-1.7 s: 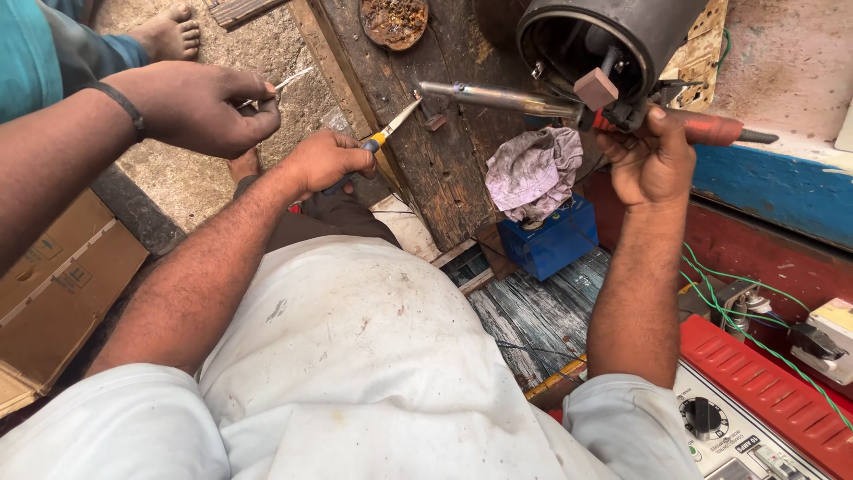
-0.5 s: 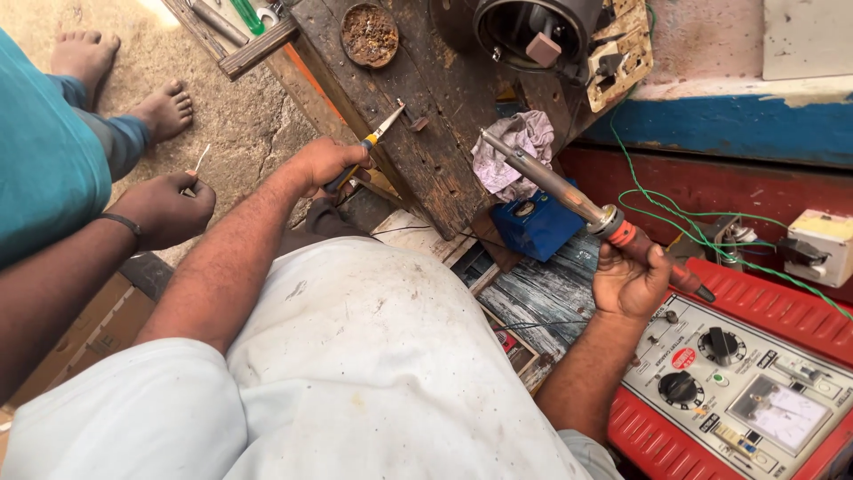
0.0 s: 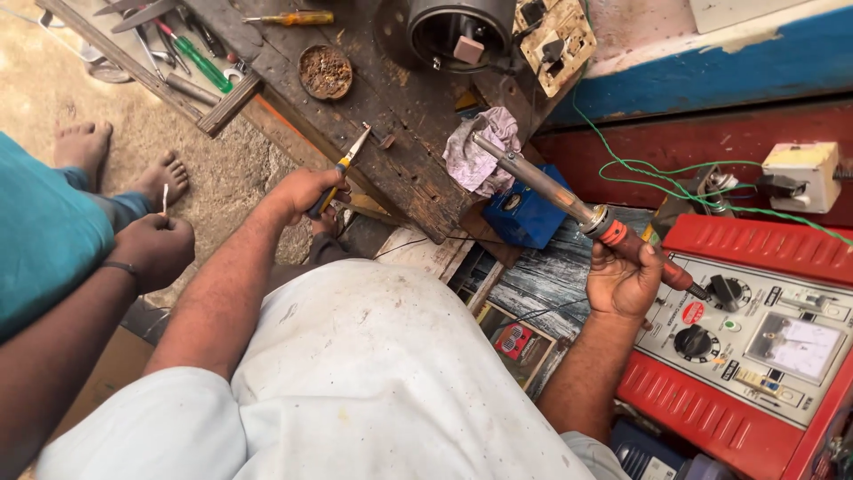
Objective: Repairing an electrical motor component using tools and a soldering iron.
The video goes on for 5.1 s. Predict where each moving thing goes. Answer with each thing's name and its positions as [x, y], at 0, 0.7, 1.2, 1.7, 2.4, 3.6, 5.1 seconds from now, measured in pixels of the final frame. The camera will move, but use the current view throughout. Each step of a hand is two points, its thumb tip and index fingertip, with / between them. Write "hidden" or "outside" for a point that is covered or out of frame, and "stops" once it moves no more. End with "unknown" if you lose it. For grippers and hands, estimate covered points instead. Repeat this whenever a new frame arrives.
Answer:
soldering iron with red handle: [596, 221] [592, 230] [589, 233] [591, 234] [593, 234] [599, 245] [574, 170]
yellow-handled needle-nose pliers: [341, 165] [339, 163] [336, 164] [337, 162] [340, 162] [360, 157] [426, 120]
tiny metal terminal piece: [365, 125] [365, 122] [362, 122] [364, 122] [366, 121] [429, 158] [428, 41]
left hand: [340, 176]/[346, 189] [339, 177]/[343, 186] [335, 176]/[342, 187] [336, 175]/[343, 185] [340, 177]/[345, 185] [363, 169]/[347, 143] [437, 141]/[428, 143]
right hand: [652, 245]/[636, 234] [648, 260]/[650, 232] [643, 263]/[642, 234] [644, 264]/[648, 233] [648, 265]/[651, 236] [654, 276]/[634, 251] [630, 220]/[629, 189]

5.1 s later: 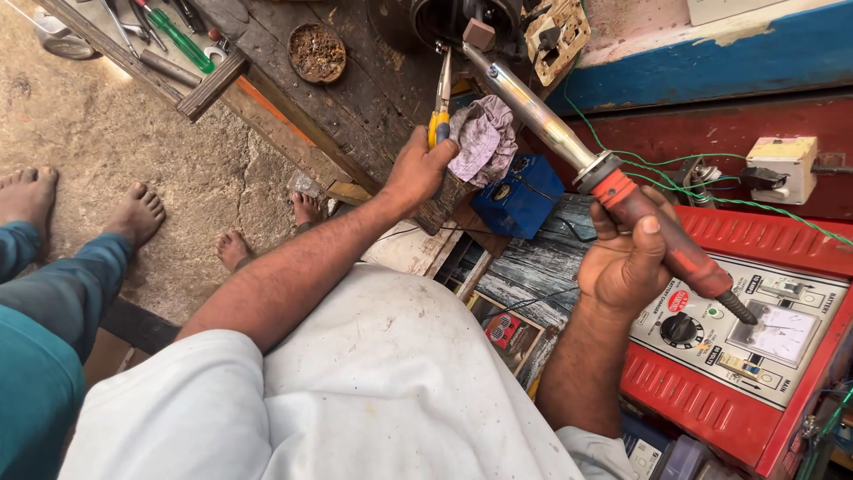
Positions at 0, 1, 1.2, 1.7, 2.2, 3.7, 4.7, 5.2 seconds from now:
soldering iron with red handle: [597, 173] [579, 121] [584, 110] [581, 92] [570, 66] [566, 77] [567, 62] [572, 60]
tiny metal terminal piece: [441, 47] [432, 47] [433, 45] [429, 46] [413, 43] [419, 37] stops
left hand: [452, 145]/[439, 147] [456, 141]/[443, 141] [458, 140]/[444, 141] [459, 135]/[445, 137] [448, 131]/[439, 135] [454, 126]/[451, 131] stops
right hand: [655, 221]/[649, 190] [638, 150]/[647, 119] [644, 137]/[653, 107] [635, 109]/[648, 73] [613, 77]/[627, 38] [604, 98]/[624, 57] [595, 88]/[612, 44] [602, 86]/[623, 40]

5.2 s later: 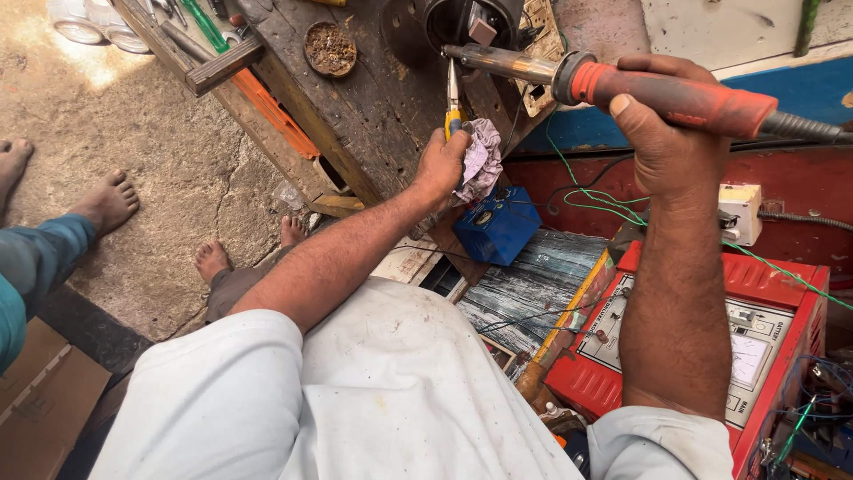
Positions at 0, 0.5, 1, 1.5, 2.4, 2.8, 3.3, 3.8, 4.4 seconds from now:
soldering iron with red handle: [592, 83] [592, 84] [594, 88] [622, 105] [714, 195] [767, 201] [770, 204] [767, 203] [766, 198]
right hand: [617, 107]/[636, 72] [618, 109]/[638, 74] [620, 114]/[643, 76] [655, 136]/[676, 105] [749, 246]/[775, 219] [808, 258]/[817, 234] [803, 259]/[816, 234] [800, 258]/[808, 237] [801, 254]/[809, 228]

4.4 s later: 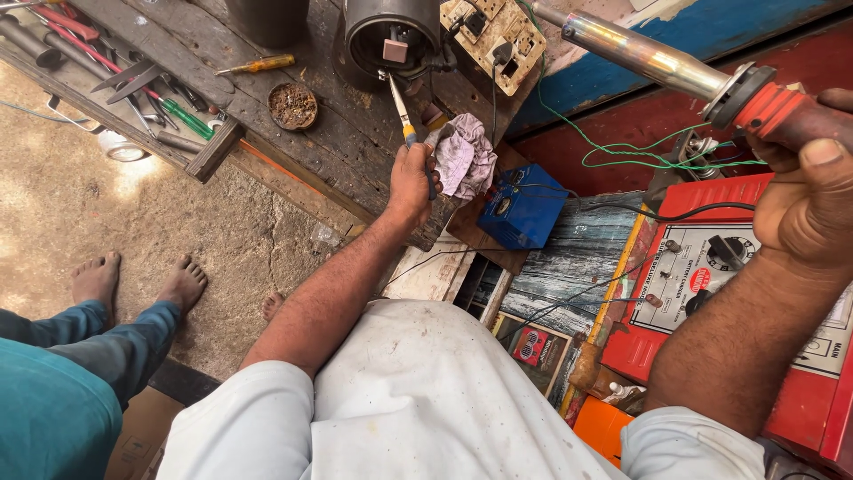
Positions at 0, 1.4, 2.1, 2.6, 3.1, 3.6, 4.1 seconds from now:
soldering iron with red handle: [746, 99] outside outside outside stops
yellow-handled needle-nose pliers: [409, 133] [424, 154] [422, 152] [423, 155] [413, 160] [384, 198] [380, 157]
left hand: [428, 148]/[426, 151] [433, 172]/[433, 173] [434, 173]/[434, 172] [433, 172]/[433, 172] [424, 180]/[421, 182] [395, 214]/[373, 190] [464, 151]/[465, 119]
right hand: [810, 148]/[820, 114] outside outside [524, 76]/[539, 70] [497, 73]/[522, 63] [493, 74]/[519, 64] [520, 67]/[526, 85]

